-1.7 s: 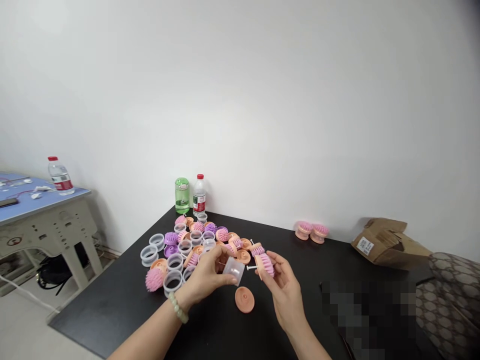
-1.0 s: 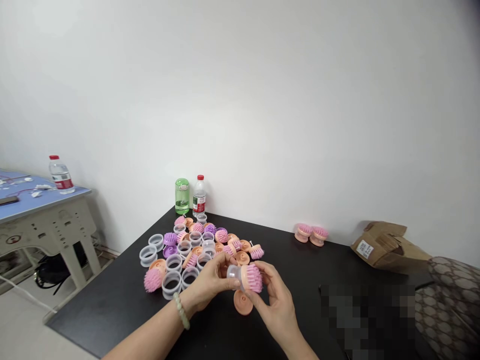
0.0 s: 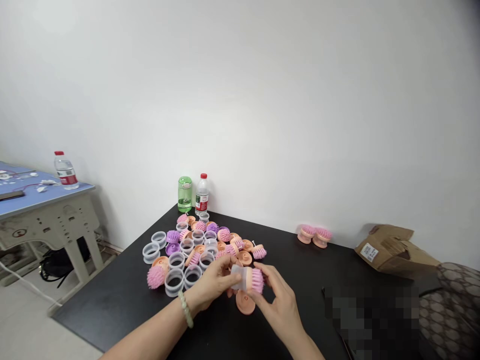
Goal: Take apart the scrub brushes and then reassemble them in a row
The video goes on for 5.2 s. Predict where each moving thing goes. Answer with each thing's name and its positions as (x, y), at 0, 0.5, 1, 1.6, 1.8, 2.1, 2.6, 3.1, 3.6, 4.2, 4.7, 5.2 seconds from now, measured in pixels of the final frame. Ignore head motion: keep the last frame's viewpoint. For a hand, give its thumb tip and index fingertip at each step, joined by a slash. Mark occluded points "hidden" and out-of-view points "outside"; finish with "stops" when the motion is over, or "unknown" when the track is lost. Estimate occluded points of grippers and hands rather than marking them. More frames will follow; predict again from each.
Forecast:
pink bristle brush head: (255, 280) (259, 276) (257, 277) (256, 276) (254, 277) (252, 279) (221, 251) (228, 268) (229, 270) (230, 271) (233, 277) (229, 267)
clear plastic brush body: (239, 278) (245, 273) (242, 276) (241, 279) (240, 281) (239, 288) (233, 258) (242, 274) (243, 278) (242, 278) (248, 284) (242, 272)
peach round brush cap: (245, 302) (245, 302) (245, 302) (245, 302) (245, 302) (245, 302) (245, 300) (253, 283) (252, 281) (250, 283) (255, 289) (249, 274)
left hand: (246, 277)/(241, 271) (242, 270)/(240, 267) (244, 274)/(241, 270) (246, 284)/(242, 265) (244, 276)/(243, 265) (250, 303)/(246, 270) (235, 266)/(226, 244) (245, 293)/(235, 263) (245, 294)/(236, 265) (246, 281)/(239, 270) (249, 304)/(242, 271) (245, 281)/(236, 264)
right hand: (249, 286)/(251, 266) (254, 277)/(254, 266) (252, 278)/(255, 263) (253, 280)/(258, 262) (251, 281)/(257, 263) (247, 286)/(253, 264) (248, 310)/(240, 289) (253, 293)/(247, 263) (246, 289)/(250, 268) (246, 291)/(248, 273) (251, 276)/(246, 282) (248, 283)/(250, 258)

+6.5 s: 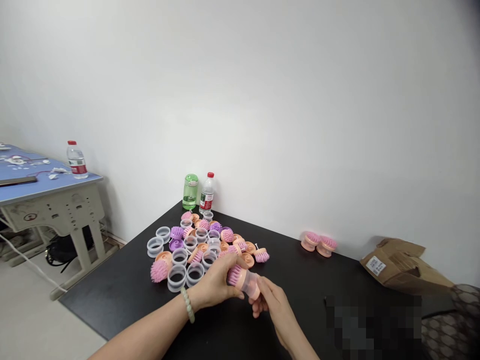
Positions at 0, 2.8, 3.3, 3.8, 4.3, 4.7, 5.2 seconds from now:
pink bristle brush head: (237, 277) (235, 271) (233, 274) (243, 272) (254, 283) (274, 278) (284, 258)
clear plastic brush body: (250, 285) (249, 280) (248, 281) (254, 279) (261, 290) (272, 277) (281, 266)
peach round brush cap: (257, 290) (255, 283) (254, 283) (261, 282) (265, 294) (273, 281) (280, 270)
left hand: (249, 301)/(246, 271) (251, 289)/(246, 267) (249, 292)/(242, 267) (249, 282)/(242, 267) (249, 294)/(247, 270) (249, 285)/(247, 267) (243, 284)/(248, 271)
right hand: (255, 274)/(250, 294) (249, 292)/(249, 269) (247, 289)/(248, 268) (246, 292)/(246, 271) (234, 302)/(238, 274) (254, 293)/(262, 277) (275, 264)/(280, 264)

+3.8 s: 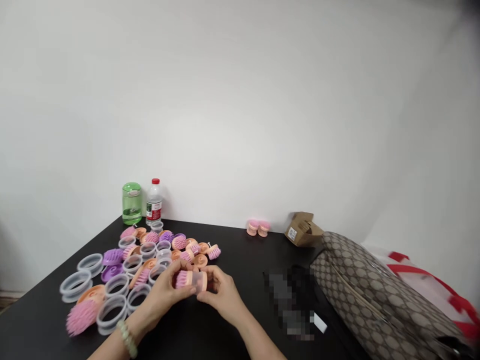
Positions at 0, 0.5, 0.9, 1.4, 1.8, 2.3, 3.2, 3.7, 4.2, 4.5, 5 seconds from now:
pink bristle brush head: (184, 280) (198, 286) (219, 274) (230, 251) (237, 229) (238, 228) stops
clear plastic brush body: (197, 282) (205, 291) (218, 273) (229, 259) (237, 235) (238, 234) stops
peach round brush cap: (204, 282) (210, 292) (220, 276) (228, 263) (235, 237) (236, 236) stops
pink bristle brush head: (214, 252) (214, 252) (214, 252) (214, 252) (214, 252) (214, 252) (214, 252) (214, 252) (212, 255) (213, 260) (212, 273)
clear plastic brush body: (157, 274) (157, 274) (157, 274) (157, 274) (157, 274) (157, 274) (157, 274) (160, 275) (181, 274) (185, 279) (186, 276)
left hand: (198, 286)/(192, 274) (201, 298)/(198, 274) (199, 289)/(198, 271) (194, 290)/(198, 275) (189, 303)/(205, 281) (194, 307)/(208, 287) (160, 257)/(160, 256) (160, 277)/(159, 266) (181, 279)/(181, 261) (186, 290)/(187, 264) (187, 288)/(188, 268)
right hand: (197, 297)/(196, 276) (187, 314)/(191, 282) (207, 294)/(214, 276) (226, 258)/(230, 257) (237, 235)/(241, 233) unknown

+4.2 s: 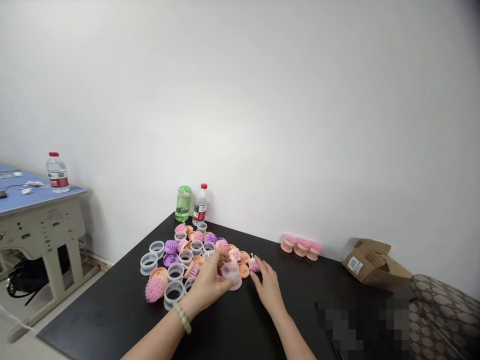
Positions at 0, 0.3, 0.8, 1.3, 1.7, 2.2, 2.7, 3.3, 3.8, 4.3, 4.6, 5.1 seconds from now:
pink bristle brush head: (254, 264) (256, 269) (260, 282) (251, 286) (251, 286) (251, 298) (248, 286) (250, 288) (253, 284) stops
clear plastic brush body: (231, 275) (235, 281) (234, 278) (237, 285) (236, 284) (236, 296) (234, 284) (237, 283) (239, 277) (242, 277) (239, 282) (239, 286)
left hand: (230, 280)/(230, 262) (236, 292)/(236, 267) (235, 291)/(236, 270) (247, 301)/(246, 275) (252, 302)/(247, 276) (252, 314)/(249, 294) (253, 307)/(242, 278) (240, 270)/(242, 277) (239, 271)/(239, 266) (242, 279)/(241, 268) (242, 276)/(241, 268) (249, 290)/(245, 273)
right hand: (255, 271)/(255, 258) (257, 269)/(259, 268) (268, 274)/(265, 266) (250, 290)/(250, 274) (251, 293)/(248, 276) (260, 302)/(249, 293) (249, 297)/(248, 269) (249, 296)/(246, 277) (249, 291)/(251, 274) (252, 287)/(254, 271) stops

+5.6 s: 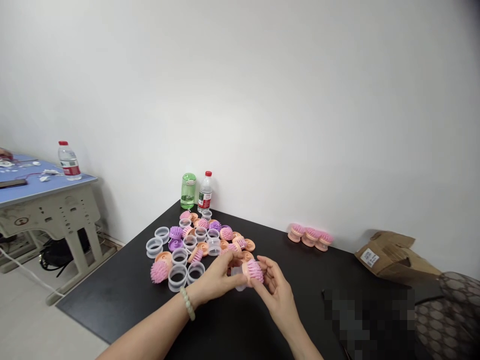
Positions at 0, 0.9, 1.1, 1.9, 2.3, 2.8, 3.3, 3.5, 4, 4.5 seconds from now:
pink bristle brush head: (253, 273) (222, 246) (222, 249) (230, 258) (232, 261) (233, 261) (232, 262) (232, 262) (238, 269) (235, 267)
clear plastic brush body: (239, 278) (232, 255) (234, 255) (243, 267) (245, 269) (244, 268) (241, 272) (241, 271) (250, 276) (248, 274)
peach round brush cap: hidden (238, 268) (238, 268) (253, 273) (251, 273) (251, 273) (250, 277) (250, 275) (257, 278) (255, 278)
left hand: (252, 277)/(246, 266) (236, 256)/(223, 237) (235, 258)/(224, 240) (244, 273)/(238, 250) (247, 277)/(239, 255) (247, 273)/(240, 256) (244, 260)/(243, 268) (245, 262)/(241, 264) (254, 285)/(242, 269) (252, 290)/(242, 262)
right hand: (253, 275)/(255, 259) (248, 272)/(248, 258) (238, 278)/(234, 261) (254, 280)/(251, 257) (249, 280)/(251, 260) (248, 280)/(252, 259) (251, 282)/(247, 265) (249, 284)/(248, 261) (252, 277)/(253, 280) (250, 269)/(245, 281)

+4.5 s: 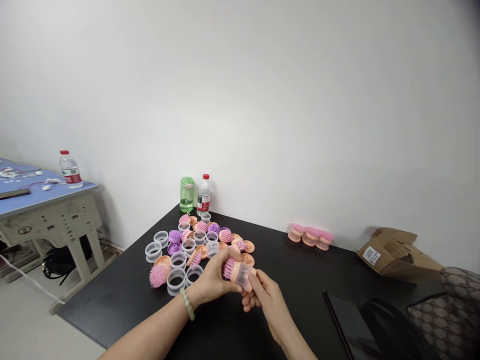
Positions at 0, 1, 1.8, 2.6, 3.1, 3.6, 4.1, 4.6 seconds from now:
pink bristle brush head: (231, 269) (234, 275) (258, 282) (278, 223) (287, 227) stops
clear plastic brush body: (245, 276) (247, 281) (254, 293) (276, 229) (285, 233) stops
peach round brush cap: (252, 280) (253, 286) (251, 298) (274, 231) (284, 236) stops
pink bristle brush head: hidden hidden (226, 260) (226, 260) (226, 260) (226, 260) (219, 267) (239, 287)
left hand: (249, 292)/(239, 264) (251, 297)/(245, 270) (233, 298)/(248, 273) (230, 296)/(250, 284) (237, 305)/(248, 287) (218, 259)/(224, 259) (199, 245)/(200, 245) (200, 295)/(204, 269)
right hand: (247, 270)/(243, 283) (250, 268)/(247, 290) (255, 294)/(248, 267) (282, 235)/(276, 228) (277, 244)/(275, 237) (239, 267)/(235, 253) (223, 276)/(210, 260) (237, 289)/(237, 280)

